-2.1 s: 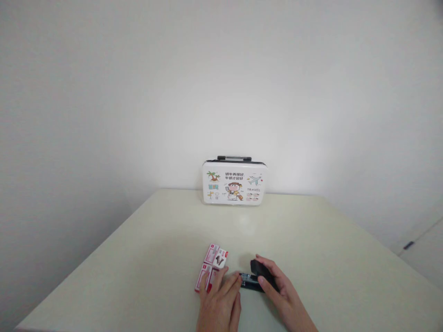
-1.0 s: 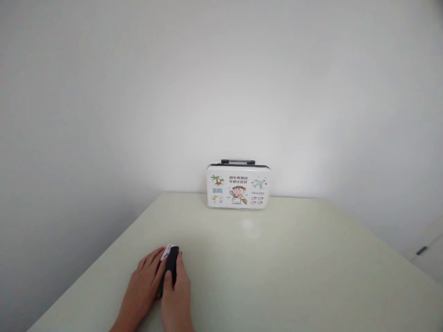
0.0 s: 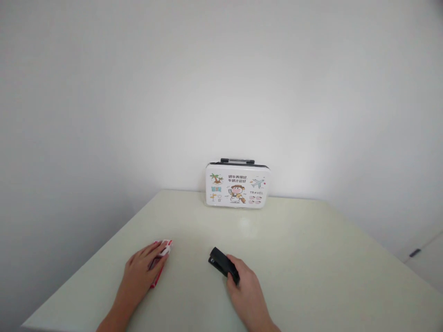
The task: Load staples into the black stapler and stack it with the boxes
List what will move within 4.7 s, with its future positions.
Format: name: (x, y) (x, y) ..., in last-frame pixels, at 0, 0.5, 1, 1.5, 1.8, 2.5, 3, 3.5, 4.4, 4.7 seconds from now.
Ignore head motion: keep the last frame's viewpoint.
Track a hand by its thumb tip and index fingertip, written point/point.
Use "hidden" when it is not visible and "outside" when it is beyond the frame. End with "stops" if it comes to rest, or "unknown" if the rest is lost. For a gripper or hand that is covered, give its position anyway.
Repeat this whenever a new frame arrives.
black stapler: (224, 264) (223, 263) (242, 261) (241, 260) (241, 260) (241, 260) (241, 260) (243, 262) (249, 269) (251, 272)
red staple box with staple picture: (159, 275) (155, 273) (155, 273) (195, 296) (232, 297) (222, 297) (240, 297) (236, 304) stops
silver strip of staples: hidden hidden hidden hidden hidden hidden hidden (232, 286) (230, 274) hidden
left hand: (163, 255)/(165, 242) (218, 288)/(223, 269) (211, 280)/(213, 263) (189, 307)/(195, 289) (222, 309)/(224, 287) (221, 307)/(222, 282) (224, 298)/(226, 291) (219, 273)/(219, 263) (224, 287)/(225, 276) (225, 288)/(226, 276)
right hand: (234, 276)/(227, 256) (219, 263)/(219, 254) (273, 258)/(264, 255) (233, 299)/(231, 301) (243, 289)/(248, 304) (235, 294)/(231, 296) (249, 314)/(245, 299) (232, 289)/(228, 288) (240, 279)/(241, 284) (264, 265)/(262, 263)

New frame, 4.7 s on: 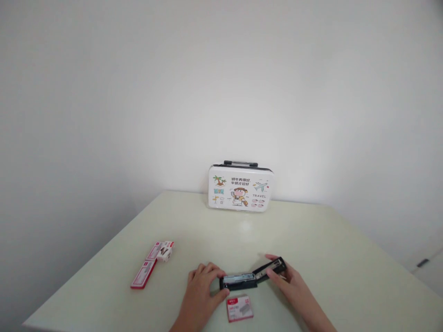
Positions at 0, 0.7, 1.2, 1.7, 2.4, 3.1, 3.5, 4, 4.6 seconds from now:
black stapler: (253, 277) (248, 278) (248, 288) (241, 288) stops
red staple box with staple picture: (239, 308) (239, 308) (229, 295) (230, 296) hidden hidden hidden hidden hidden
pink staple box with white label: (143, 274) (143, 274) (143, 274) (141, 275) (231, 296) (231, 296) (231, 296) hidden hidden
pink staple box with white label: (154, 251) (154, 251) (154, 251) (154, 251) (154, 251) (151, 270) (200, 291) (232, 294) (231, 294)
small white box with black picture: (165, 251) (165, 251) (165, 251) (165, 251) (165, 251) (165, 251) (165, 251) (165, 251) (217, 263)
left hand: (227, 292)/(228, 280) (224, 303)/(241, 292) (221, 321)/(232, 271) (149, 273)/(141, 262) (230, 324)/(233, 286) (151, 279)/(158, 254) (204, 306)/(202, 274) (222, 278)/(217, 256) (215, 256)/(217, 257)
right hand: (267, 270)/(264, 268) (248, 277)/(250, 276) (248, 283)/(244, 277) (242, 285)/(240, 278) (242, 286)/(240, 279) (242, 285)/(240, 280) (241, 284)/(239, 280) (244, 284)/(241, 279) (239, 324)/(241, 282)

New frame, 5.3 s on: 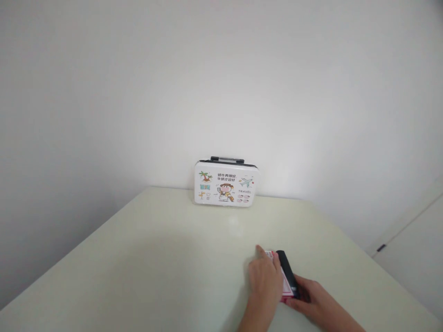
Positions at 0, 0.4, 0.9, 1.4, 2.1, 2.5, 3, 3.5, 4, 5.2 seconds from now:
black stapler: (289, 274) (302, 271) stops
pink staple box with white label: (285, 285) (298, 282) stops
small white box with black picture: (271, 255) (284, 259) stops
left hand: (274, 254)/(259, 246) (256, 251)/(248, 249) (204, 285)/(208, 263) (205, 285)/(208, 262) (204, 281)/(208, 261) (204, 282)/(208, 261) (205, 286)/(208, 263) stops
right hand: (285, 301)/(281, 288) (295, 276)/(296, 251) (219, 288)/(223, 263) (218, 288)/(222, 264) (219, 288)/(223, 264) (218, 288)/(221, 264) (218, 289)/(221, 264) (218, 290)/(221, 264) stops

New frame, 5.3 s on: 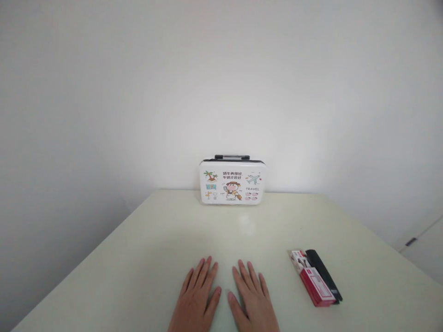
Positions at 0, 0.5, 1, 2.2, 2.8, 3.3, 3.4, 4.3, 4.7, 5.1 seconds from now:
black stapler: (324, 275) (321, 273) (241, 268) (246, 279) (242, 277) (243, 275) (250, 273) (254, 274) (254, 274) (253, 270)
red staple box with staple picture: hidden hidden hidden (210, 291) (210, 291) (210, 291) (210, 291) (235, 315) (247, 307) (231, 309)
pink staple box with white label: hidden hidden hidden (179, 284) (174, 292) stops
pink staple box with white label: (318, 286) (316, 285) (230, 284) (192, 262) stops
small white box with black picture: (300, 260) (299, 261) (228, 258) (211, 251) stops
left hand: (216, 290)/(218, 265) (216, 289)/(218, 265) (209, 280)/(211, 262) (182, 287)/(181, 275) (218, 294)/(219, 267) (225, 292)/(228, 277) (226, 292)/(228, 277) outside/(236, 301) (229, 326)/(230, 292) (233, 321)/(226, 278)
right hand: (232, 293)/(233, 267) (319, 255)/(314, 241) (240, 259)/(248, 244) (244, 269)/(259, 250) (245, 282)/(239, 261) (248, 259)/(248, 251) (275, 254)/(270, 249) unknown

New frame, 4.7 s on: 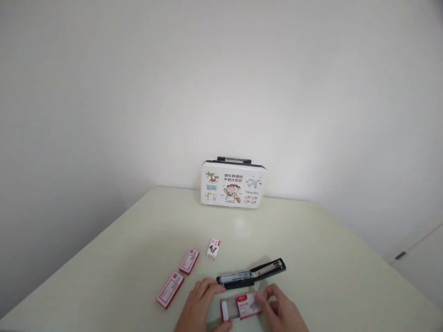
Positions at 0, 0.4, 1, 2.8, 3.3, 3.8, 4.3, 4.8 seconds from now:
black stapler: (251, 275) (249, 272) (247, 270) (242, 268) (243, 267) (217, 267) (162, 262) (160, 261)
red staple box with staple picture: (245, 305) (228, 307) (228, 304) (206, 308) (192, 284) (175, 279) (159, 275) (143, 271)
pink staple box with white label: (190, 261) (190, 261) (190, 261) (190, 261) (193, 257) (196, 255) (171, 251) (145, 248)
small white box with black picture: (214, 248) (214, 248) (214, 248) (214, 248) (214, 248) (208, 251) (156, 247) (155, 247)
left hand: (224, 326)/(226, 292) (227, 322)/(222, 279) (226, 322)/(225, 303) (201, 303)/(198, 294) (195, 281)/(194, 256) (203, 270)/(206, 249) (155, 259)/(161, 246) (204, 281)/(211, 263)
right hand: (256, 293)/(260, 303) (228, 277)/(228, 280) (241, 308)/(233, 307) (246, 272)/(245, 269) (243, 264)/(246, 266) (212, 260)/(214, 263) (159, 261)/(162, 253) (230, 280)/(233, 261)

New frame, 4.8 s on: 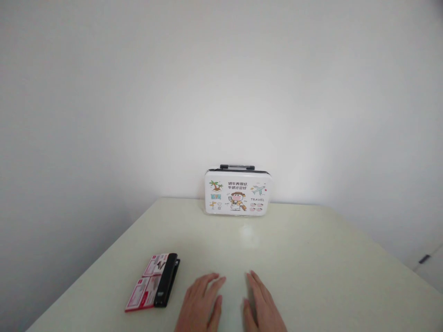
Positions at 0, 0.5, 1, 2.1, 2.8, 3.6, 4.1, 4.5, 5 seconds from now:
left hand: (215, 299)/(221, 278) (235, 308)/(236, 282) (236, 309)/(236, 282) (237, 310)/(238, 283) stops
right hand: (242, 297)/(243, 274) (249, 303)/(249, 277) (250, 306)/(248, 281) (250, 308)/(249, 283) stops

